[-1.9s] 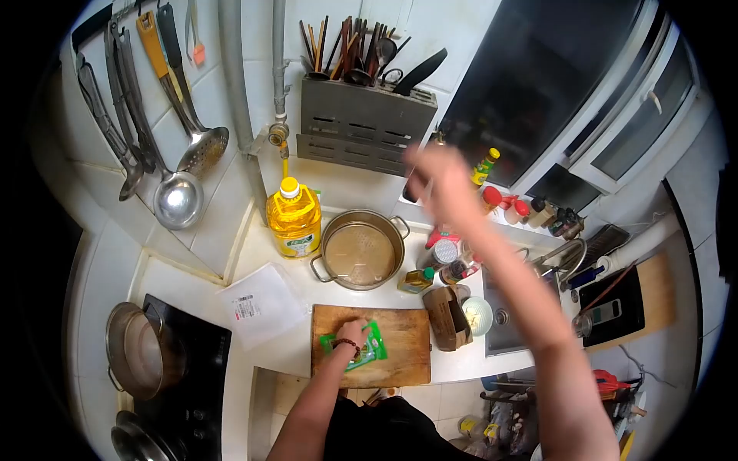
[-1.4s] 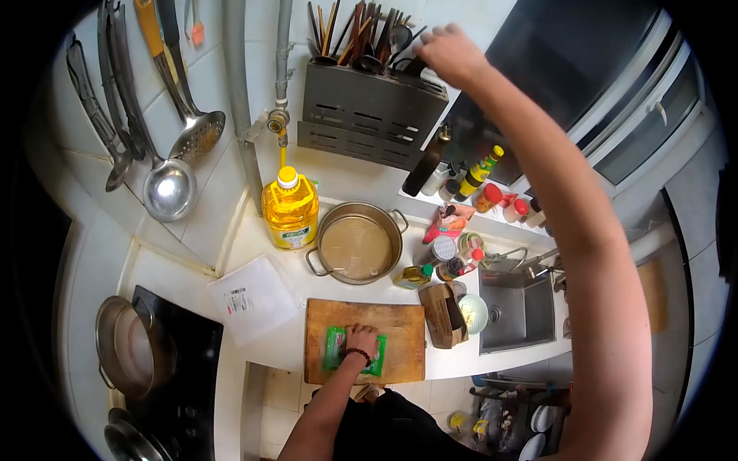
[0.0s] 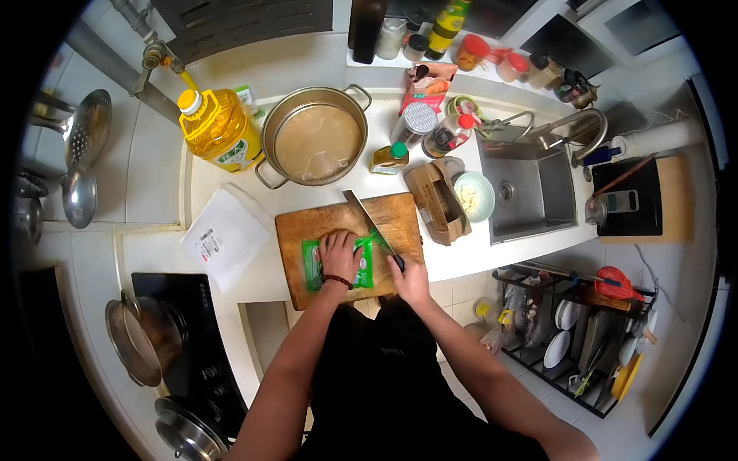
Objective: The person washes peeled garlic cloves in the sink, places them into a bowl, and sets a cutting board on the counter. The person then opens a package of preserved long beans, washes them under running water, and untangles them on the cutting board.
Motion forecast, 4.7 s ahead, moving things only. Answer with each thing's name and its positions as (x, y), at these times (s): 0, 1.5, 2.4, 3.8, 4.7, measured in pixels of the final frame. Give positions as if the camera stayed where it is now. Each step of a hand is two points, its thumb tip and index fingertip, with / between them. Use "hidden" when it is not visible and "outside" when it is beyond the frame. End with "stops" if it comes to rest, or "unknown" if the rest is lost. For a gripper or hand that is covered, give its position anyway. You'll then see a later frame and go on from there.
green package of preserved long beans: (337, 263) (337, 262) (331, 270) stops
cleaver with black handle: (371, 226) (365, 231) (346, 233) (333, 240) (333, 240)
left hand: (360, 248)/(355, 238) (360, 245)/(357, 240) (330, 271)/(327, 267) (329, 263)/(328, 259) (333, 266)/(333, 262)
right hand: (391, 259)/(399, 264) (381, 259)/(380, 248) (376, 261)/(374, 239) (336, 265)/(336, 257) (343, 267)/(345, 264)

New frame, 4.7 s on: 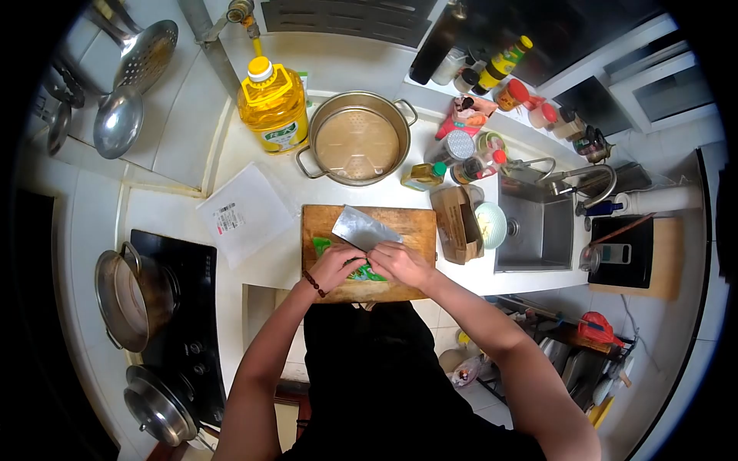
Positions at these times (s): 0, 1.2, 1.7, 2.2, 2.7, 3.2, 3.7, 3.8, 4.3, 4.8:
green package of preserved long beans: (359, 270) (360, 270) (358, 263) (432, 443) (438, 424) (387, 427) (384, 432) (381, 435) (463, 453) (399, 235)
left hand: (364, 262)/(364, 258) (364, 255)/(366, 252) (373, 275)/(380, 271) outside outside outside outside/(374, 429) outside/(341, 404) (292, 384)/(349, 358) (323, 206)/(330, 224)
right hand: (375, 264)/(379, 261) (380, 265)/(377, 258) (394, 289)/(395, 267) outside outside outside outside outside outside (558, 341)/(568, 330)

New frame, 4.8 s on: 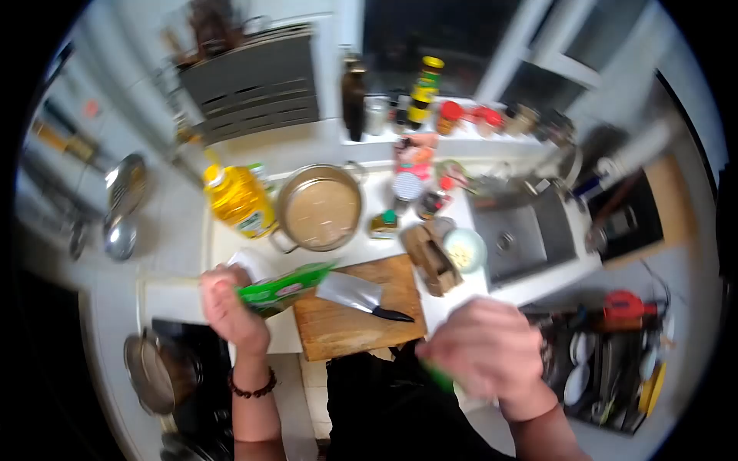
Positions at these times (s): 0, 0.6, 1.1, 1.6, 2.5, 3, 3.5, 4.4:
green package of preserved long beans: (283, 290) (488, 282) (560, 280) (598, 344) (605, 399) (598, 353) (518, 287) (504, 283)
thin green plastic strip: (438, 376) (507, 275) (545, 283) (552, 394) hidden hidden hidden hidden
left hand: (218, 280)/(236, 290) (463, 278)/(457, 288) (557, 269)/(546, 277) (604, 328)/(594, 332) (612, 391)/(604, 394) (601, 345)/(594, 349) (501, 292)/(502, 295) (500, 291)/(497, 288)
right hand: (431, 361)/(435, 349) (512, 283)/(510, 283) (547, 292)/(544, 292) (548, 401)/(548, 397) (550, 410)/(549, 406) (603, 349)/(600, 344) (535, 277)/(529, 274) (514, 278)/(507, 265)

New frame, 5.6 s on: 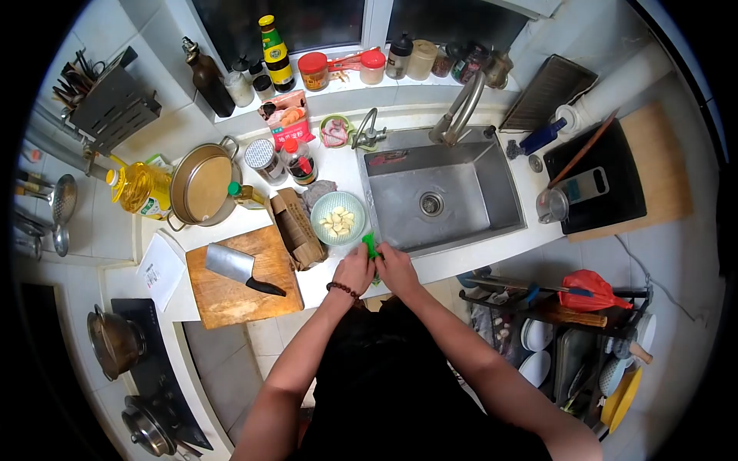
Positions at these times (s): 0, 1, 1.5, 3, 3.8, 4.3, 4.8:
green package of preserved long beans: (371, 254) (378, 253) (385, 267) (384, 254) (447, 268) (571, 350) (574, 370)
left hand: (372, 258)/(365, 256) (372, 256)/(367, 242) (377, 255)/(374, 244) (392, 276)/(366, 242) (443, 275)/(452, 241) (537, 370)/(545, 352) (566, 390)/(571, 378)
right hand: (379, 258)/(381, 250) (381, 259)/(386, 250) (386, 249)/(385, 239) (398, 252)/(400, 248) (478, 257)/(476, 250) (617, 335)/(614, 335) (625, 390)/(620, 392)

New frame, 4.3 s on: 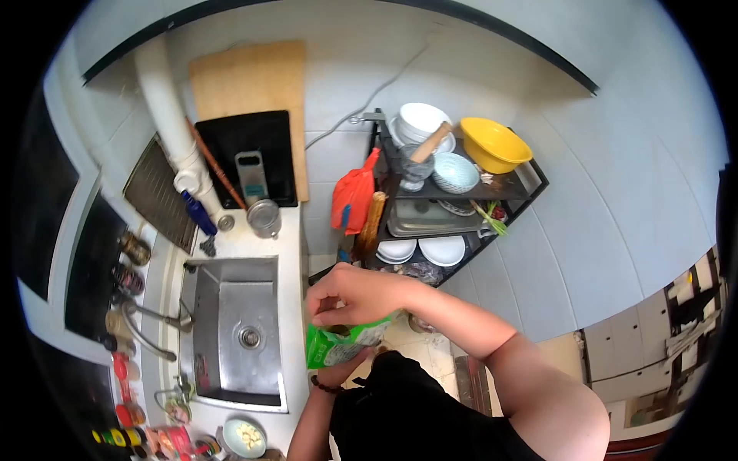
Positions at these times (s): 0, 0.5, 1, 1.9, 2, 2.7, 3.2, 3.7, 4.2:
green package of preserved long beans: (344, 341) (411, 267) (416, 257) outside outside outside outside outside outside
light blue ribbed bowl: (454, 173) (455, 171) (466, 176) (295, 419) (293, 428) (285, 434) stops
left hand: (371, 353)/(360, 331) (432, 278)/(421, 268) (435, 260)/(422, 254) outside outside outside outside outside outside
right hand: (320, 321)/(323, 317) (473, 168)/(475, 171) (487, 178)/(476, 173) (305, 407)/(291, 404) (302, 416)/(289, 413) outside/(303, 459) (301, 455)/(302, 456) (305, 458)/(307, 460) (308, 459)/outside

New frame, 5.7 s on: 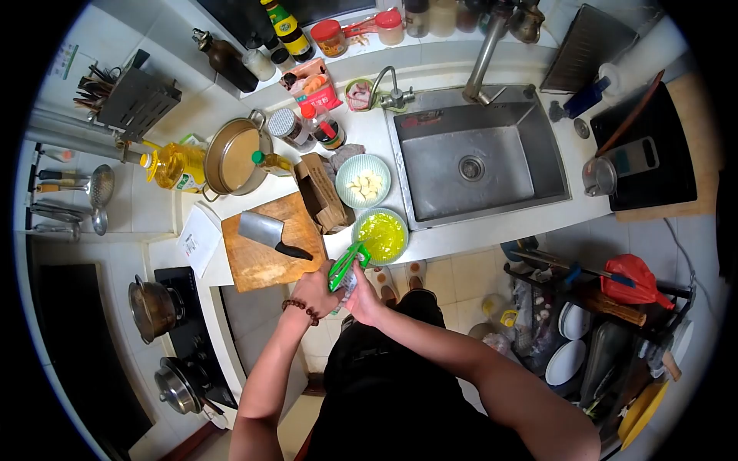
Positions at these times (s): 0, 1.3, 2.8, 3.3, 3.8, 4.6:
green package of preserved long beans: (346, 270) (344, 268) (353, 271) (353, 272) (352, 271) (364, 259)
left hand: (341, 291)/(333, 265) (345, 276)/(338, 268) (336, 268)/(346, 274) (336, 268)/(346, 274) (337, 268)/(346, 273) (360, 290)/(356, 262)
right hand: (357, 261)/(336, 265) (359, 256)/(342, 260) (380, 256)/(363, 256) (382, 257)/(362, 257) (378, 255)/(361, 256) (398, 239)/(384, 235)

